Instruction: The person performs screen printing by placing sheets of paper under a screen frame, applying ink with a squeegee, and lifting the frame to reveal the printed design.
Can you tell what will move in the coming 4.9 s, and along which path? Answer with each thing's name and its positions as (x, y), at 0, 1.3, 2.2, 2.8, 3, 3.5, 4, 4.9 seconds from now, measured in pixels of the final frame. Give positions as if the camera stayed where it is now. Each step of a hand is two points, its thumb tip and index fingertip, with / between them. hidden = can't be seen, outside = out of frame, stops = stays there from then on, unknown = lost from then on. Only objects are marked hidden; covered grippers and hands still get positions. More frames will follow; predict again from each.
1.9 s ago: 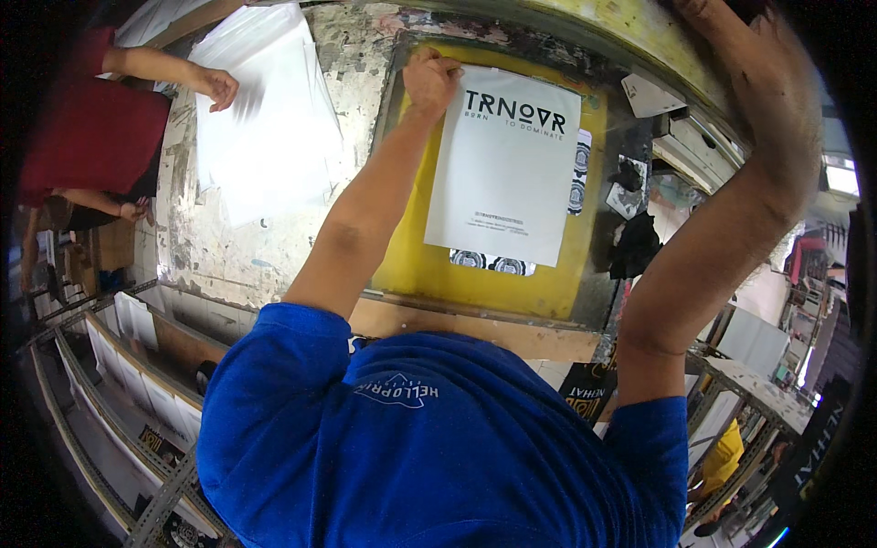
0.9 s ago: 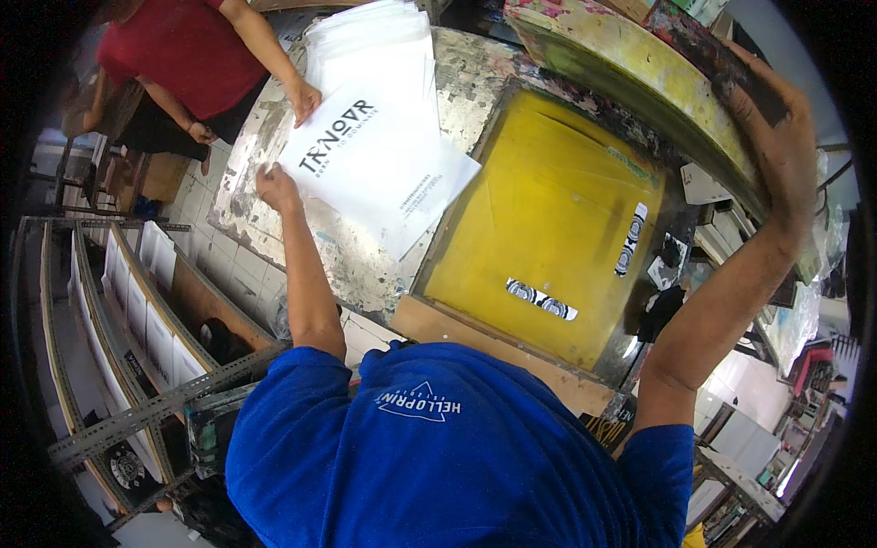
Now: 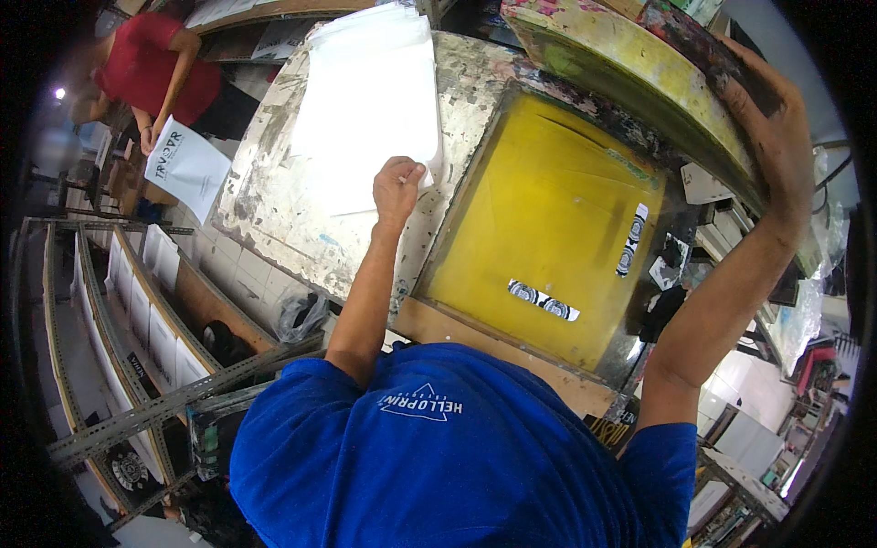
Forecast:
wooden screen printing frame: (651, 103) (672, 102) (683, 118) (635, 145) (588, 199) (572, 199) (560, 205) (571, 203)
red ink-stained squeegee: (702, 55) (730, 79) (695, 104) (672, 121) (590, 239) (553, 270) (600, 151) (597, 185)
white sheet: (377, 123) (499, 183) (572, 217) (583, 233) stops
left hand: (420, 170)/(418, 168) (516, 240)/(522, 207) (576, 282)/(591, 253) (565, 249)/(513, 147) (499, 263)/(447, 182) (464, 288)/(451, 246) (463, 294)/(449, 254) (469, 295)/(446, 245)
right hand: (720, 83)/(717, 47) (700, 82)/(707, 47) (693, 77)/(707, 48) (687, 146)/(692, 97) (608, 258)/(615, 218) (546, 282)/(544, 238) (595, 160)/(593, 118) (606, 198)/(616, 153)

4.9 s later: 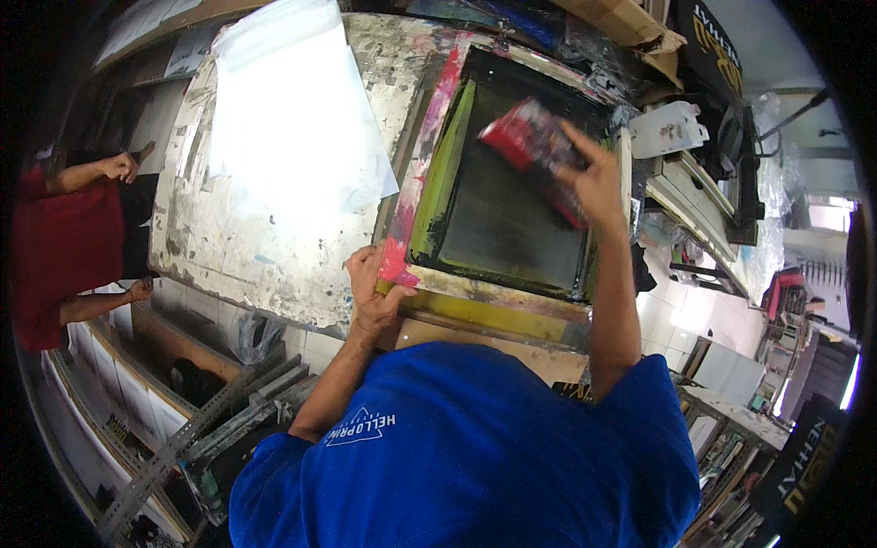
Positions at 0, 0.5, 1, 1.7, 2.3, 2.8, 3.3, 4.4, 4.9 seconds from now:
wooden screen printing frame: (514, 178) (570, 155) (648, 48) (615, 30) (614, 52) (641, 76) (666, 101) (680, 84) (663, 82)
red ink-stained squeegee: (541, 158) (588, 129) (633, 66) outside (690, 4) hidden hidden hidden hidden
white sheet: (534, 217) (534, 217) (508, 195) (476, 159) (325, 217) (237, 235) (237, 235) hidden hidden
black rag: (641, 271) (641, 271) (641, 271) (641, 271) (641, 271) (641, 271) (635, 283) (474, 23) (676, 198)
left hand: (420, 291)/(386, 243) (373, 160)/(321, 109) (478, 104)/(475, 91) (368, 94)/(365, 96) (217, 212)/(201, 215) (598, 282)/(601, 239) (634, 286)/(633, 269) (514, 63)/(480, 35) (669, 186)/(665, 174)
right hand: (552, 170)/(559, 121) (622, 188)/(627, 106) (700, 37)/outside (698, 25)/outside (697, 25)/outside unknown

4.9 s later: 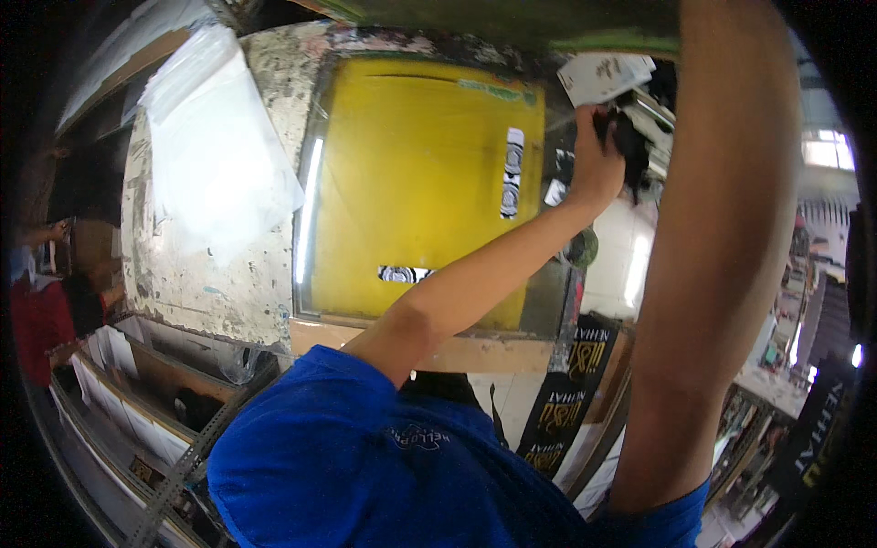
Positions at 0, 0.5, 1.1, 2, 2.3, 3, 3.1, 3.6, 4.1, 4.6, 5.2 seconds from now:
wooden screen printing frame: outside outside outside outside (499, 29) (370, 164) (394, 170) (422, 155) (414, 168) stops
red ink-stained squeegee: hidden hidden hidden hidden hidden (374, 139) (385, 228) (430, 231) (452, 82) (447, 41) (409, 198)
white sheet: hidden hidden (326, 146) (434, 171) (433, 176) (364, 279) stops
black rag: (626, 144) (579, 248) (572, 243) stops
left hand: (614, 132)/(605, 118) (580, 252)/(590, 220) (377, 199)/(378, 171) (468, 260)/(482, 231) (451, 244)/(463, 211) (307, 250)/(239, 171) (329, 273)/(271, 209) (347, 290)/(316, 252) (350, 300)/(315, 257) (351, 301)/(315, 259) (331, 285)/(288, 249)

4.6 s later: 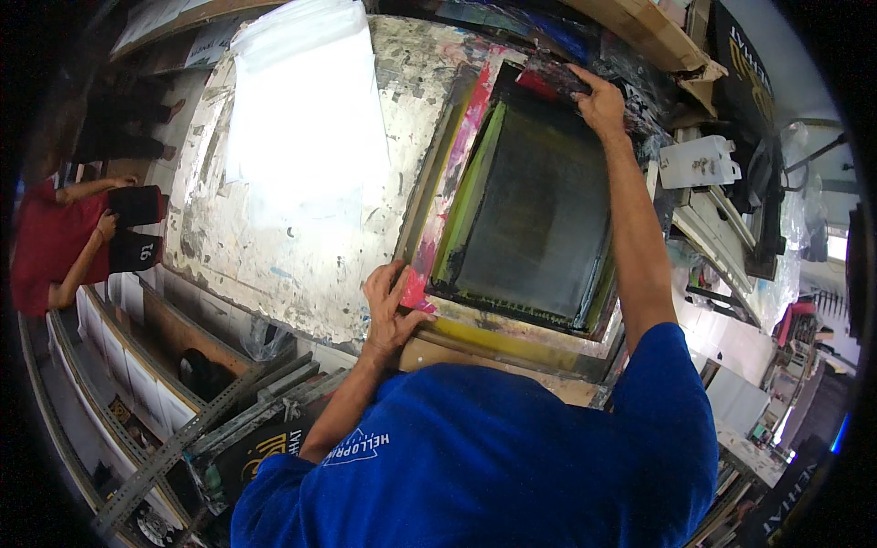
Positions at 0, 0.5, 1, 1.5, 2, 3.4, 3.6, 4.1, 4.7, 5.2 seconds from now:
wooden screen printing frame: (532, 203) (556, 216) (646, 175) (663, 128) (674, 88) (658, 88) (672, 103) (707, 115) (725, 159) (713, 158)
red ink-stained squeegee: (575, 93) (553, 248) (693, 153) hidden hidden (713, 30) (725, 36) hidden hidden hidden
white sheet: (536, 323) (536, 323) (536, 323) (545, 218) (527, 194) (162, 153) (162, 153) (162, 153) hidden hidden
white sheet: hidden hidden hidden hidden hidden (311, 129) (315, 122) (444, 168) (501, 179) (539, 213)
left hand: (436, 317)/(410, 268) (441, 304)/(405, 259) (458, 116)/(442, 95) (509, 120)/(504, 105) (410, 96)/(407, 94) (354, 176)/(346, 174) (358, 174)/(345, 160) (494, 232)/(505, 203) (522, 246)/(529, 200) (553, 282)/(568, 241)
right hand: (575, 94)/(571, 61) (573, 264)/(575, 208) (734, 186)/(728, 95) unknown

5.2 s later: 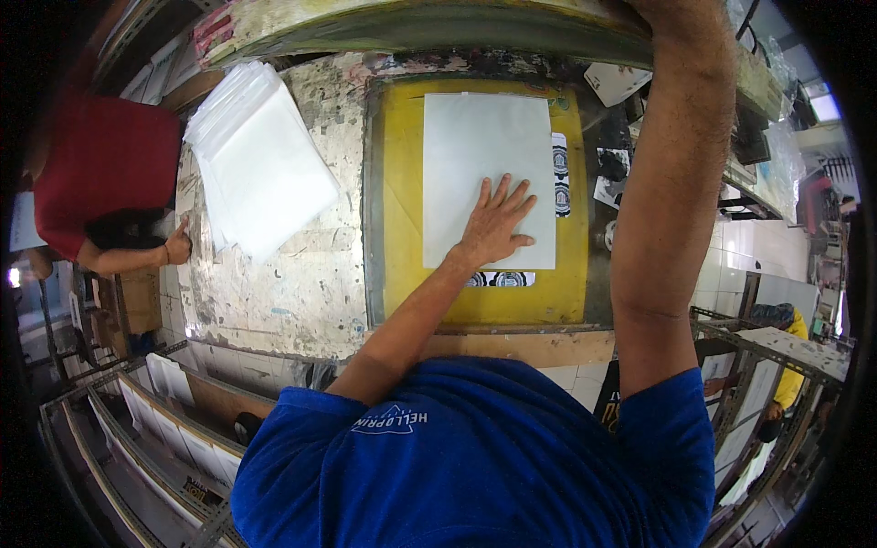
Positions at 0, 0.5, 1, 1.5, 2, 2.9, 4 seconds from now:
wooden screen printing frame: (493, 25) (499, 44) (452, 179) (453, 163) (471, 180) (467, 175) (468, 171)
red ink-stained squeegee: hidden hidden (457, 167) (454, 129) (472, 253) (489, 92) (476, 225)
white sheet: (488, 181) (490, 184) (454, 283) (476, 238) hidden hidden hidden
left hand: (532, 242)/(532, 198) (529, 248)/(533, 204) (426, 235)/(396, 200) (449, 260)/(432, 219) (419, 299)/(378, 257) (421, 306)/(387, 272) (398, 279)/(342, 243)
right hand: outside outside (497, 186)/(464, 118) (495, 153)/(464, 71) (483, 258)/(467, 219) (489, 99)/(470, 61) (513, 237)/(472, 184)

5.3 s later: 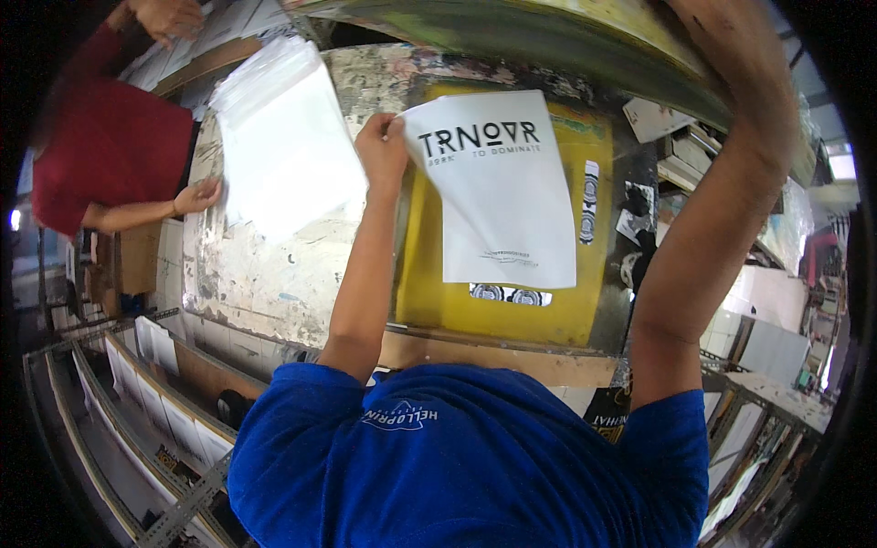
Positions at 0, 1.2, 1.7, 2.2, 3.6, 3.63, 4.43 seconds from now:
wooden screen printing frame: (562, 34) (550, 30) (568, 30) (580, 49) (511, 187) (511, 185) (504, 185)
red ink-stained squeegee: hidden outside hidden hidden (507, 276) (508, 276) (530, 102)
white sheet: (496, 189) (214, 184) (214, 184) (214, 184) hidden hidden hidden
white sheet: hidden (300, 145) (408, 174) (517, 189) hidden hidden hidden
left hand: (396, 121)/(393, 120) (363, 170)/(356, 169) (445, 232)/(439, 203) (531, 265)/(545, 238) (434, 305)/(402, 263) (433, 304)/(404, 263) (434, 312)/(407, 273)
right hand: outside outside outside outside (505, 279)/(496, 243) (505, 281)/(494, 245) (527, 105)/(517, 68)

